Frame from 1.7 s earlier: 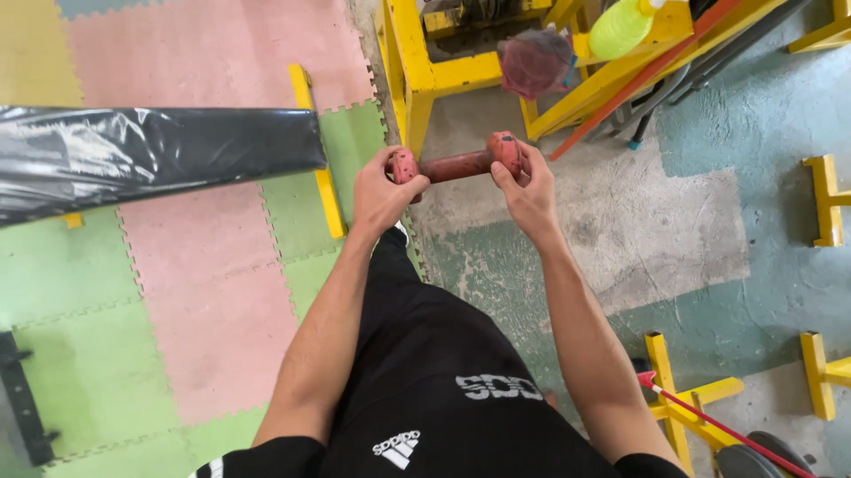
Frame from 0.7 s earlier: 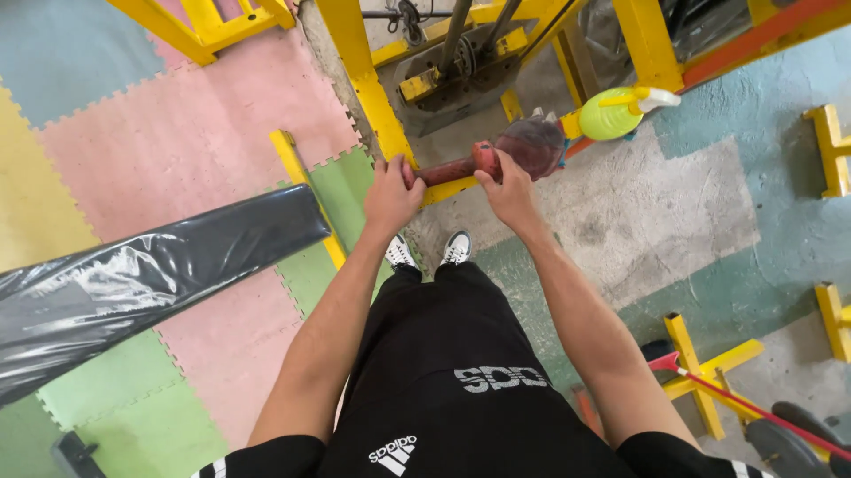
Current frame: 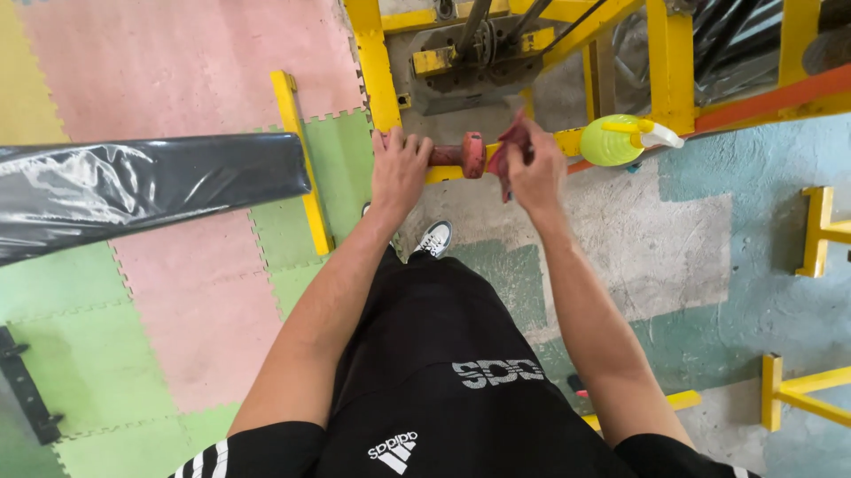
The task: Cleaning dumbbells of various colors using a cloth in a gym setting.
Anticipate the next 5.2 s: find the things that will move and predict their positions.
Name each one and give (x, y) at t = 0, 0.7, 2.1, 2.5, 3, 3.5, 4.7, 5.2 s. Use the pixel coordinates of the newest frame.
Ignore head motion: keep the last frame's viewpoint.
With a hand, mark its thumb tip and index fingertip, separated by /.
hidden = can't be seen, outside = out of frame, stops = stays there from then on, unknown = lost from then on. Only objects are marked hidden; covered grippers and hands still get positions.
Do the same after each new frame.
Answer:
small red dumbbell: (436, 155) (436, 153) (422, 135) (414, 151) (444, 158) (439, 161) (444, 168) (437, 156)
maroon and grey cloth: (511, 149) (459, 127) (420, 139) (428, 149) (447, 172) (444, 214) (488, 176) (487, 156)
left hand: (424, 159)/(423, 146) (422, 158)/(417, 148) (388, 162)/(368, 119) (380, 148)/(362, 119) (409, 175)/(425, 141) (416, 172)/(427, 150) (426, 169)/(432, 149) (436, 159)/(442, 147)
right hand: (514, 145)/(519, 119) (459, 125)/(471, 124) (408, 144)/(410, 132) (404, 156)/(410, 141) (452, 150)/(450, 149) (433, 180)/(433, 179) (462, 176)/(497, 162) (468, 159)/(491, 165)

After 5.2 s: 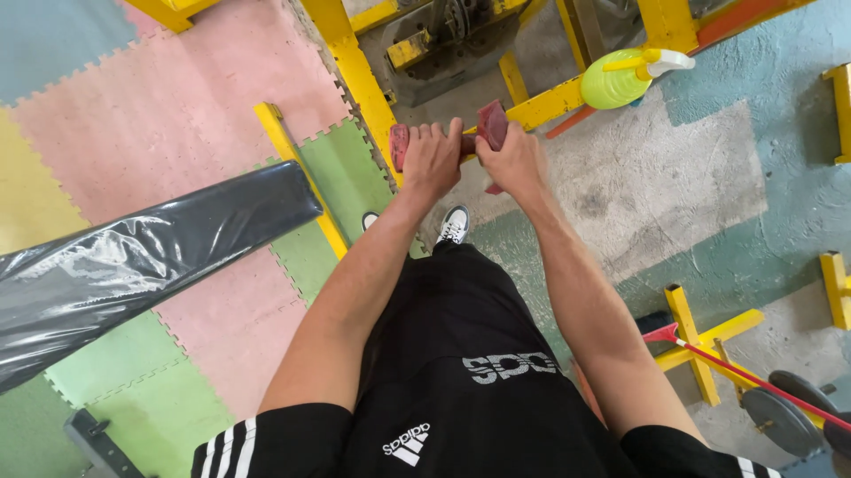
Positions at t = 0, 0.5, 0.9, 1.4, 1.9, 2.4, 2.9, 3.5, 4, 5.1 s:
small red dumbbell: (445, 145) (430, 151) (420, 149) (418, 152) (431, 139) (422, 146) (417, 146) (416, 145) (416, 161) (444, 173)
maroon and grey cloth: (493, 130) (507, 87) (456, 128) (453, 126) (492, 153) (477, 127) (452, 137) (438, 142) (413, 151) (485, 141)
left hand: (445, 147)/(448, 134) (453, 163)/(438, 148) (444, 162)/(430, 159) (444, 164)/(432, 160) (453, 135)/(437, 133) (406, 127)/(423, 125) (414, 131)/(424, 136) (413, 132)/(419, 141) (399, 148)/(416, 139) (450, 145)/(454, 157)
right hand: (479, 139)/(503, 138) (492, 87)/(506, 78) (452, 148)/(452, 112) (458, 136)/(465, 103) (496, 147)/(496, 133) (466, 151)/(479, 110) (448, 148)/(450, 138) (440, 166)/(438, 139) (411, 148)/(415, 149) (506, 153)/(507, 113)

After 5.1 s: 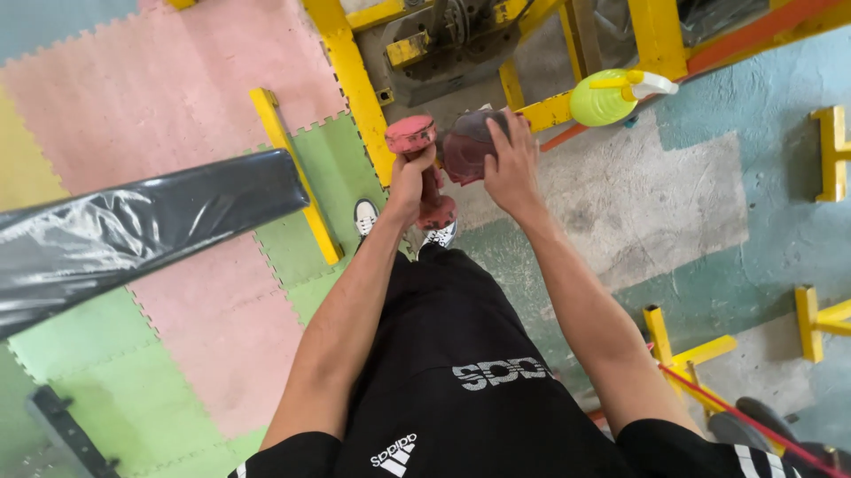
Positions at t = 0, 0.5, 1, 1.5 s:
small red dumbbell: (424, 173) (444, 192) (482, 317) outside
left hand: (433, 145)/(436, 158) (463, 181)/(461, 181) (491, 337)/(511, 311) outside
right hand: (489, 158)/(492, 118) (434, 207)/(454, 183) (471, 315)/(485, 309) outside

